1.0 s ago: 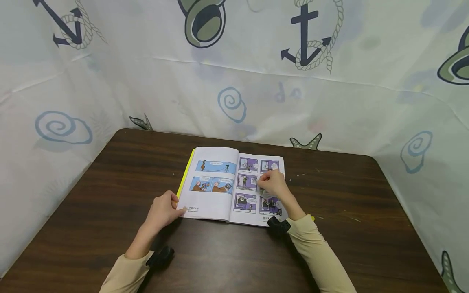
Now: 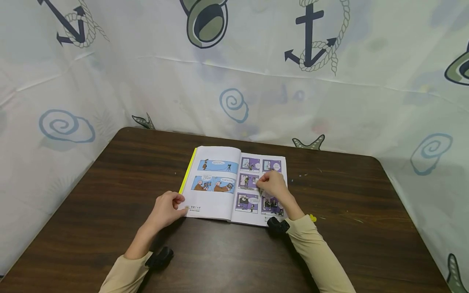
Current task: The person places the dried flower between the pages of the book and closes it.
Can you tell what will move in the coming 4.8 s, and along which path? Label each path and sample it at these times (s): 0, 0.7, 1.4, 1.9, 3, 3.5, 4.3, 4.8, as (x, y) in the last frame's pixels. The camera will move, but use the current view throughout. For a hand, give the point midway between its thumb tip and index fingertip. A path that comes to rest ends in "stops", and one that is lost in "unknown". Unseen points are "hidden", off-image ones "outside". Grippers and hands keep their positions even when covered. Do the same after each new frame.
small yellow dried flower: (313, 218) (313, 218) (313, 218) (313, 218) (312, 218) (312, 217) (313, 206) (304, 196)
left hand: (179, 206) (194, 197) (245, 194) (267, 203) (284, 222) (283, 220) (265, 200) (240, 195)
right hand: (252, 184) (271, 183) (299, 190) (308, 204) (309, 217) (309, 217) (310, 205) (302, 195)

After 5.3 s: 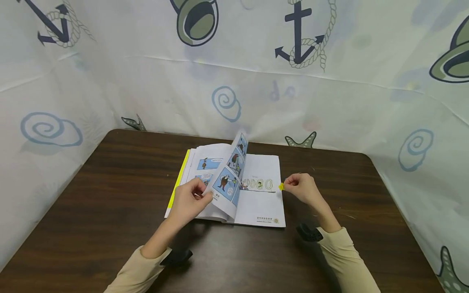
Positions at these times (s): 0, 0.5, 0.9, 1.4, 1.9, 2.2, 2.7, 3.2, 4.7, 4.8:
small yellow dried flower: (281, 187) (266, 185) (257, 185) stops
left hand: (201, 194) (175, 201) (169, 206) (169, 210) (169, 212) (167, 212) (166, 214) (164, 210) (217, 202) (218, 201)
right hand: (280, 186) (264, 183) (254, 184) (251, 188) (250, 188) (250, 187) (252, 183) (254, 180) (278, 178) (280, 178)

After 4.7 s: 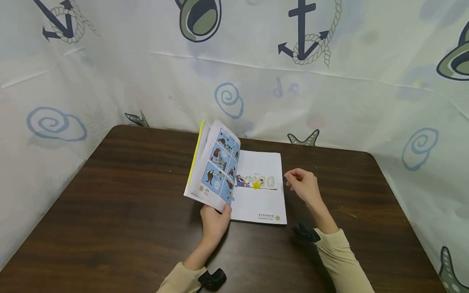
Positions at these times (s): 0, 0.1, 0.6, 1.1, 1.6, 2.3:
comic book with yellow cover: (234, 179) (237, 180) (256, 182) (258, 182) (258, 185) (258, 187)
left hand: (218, 199) (219, 198) (233, 198) (241, 203) stops
right hand: (280, 175) (282, 176) (284, 180) (276, 180) (277, 189) (277, 195)

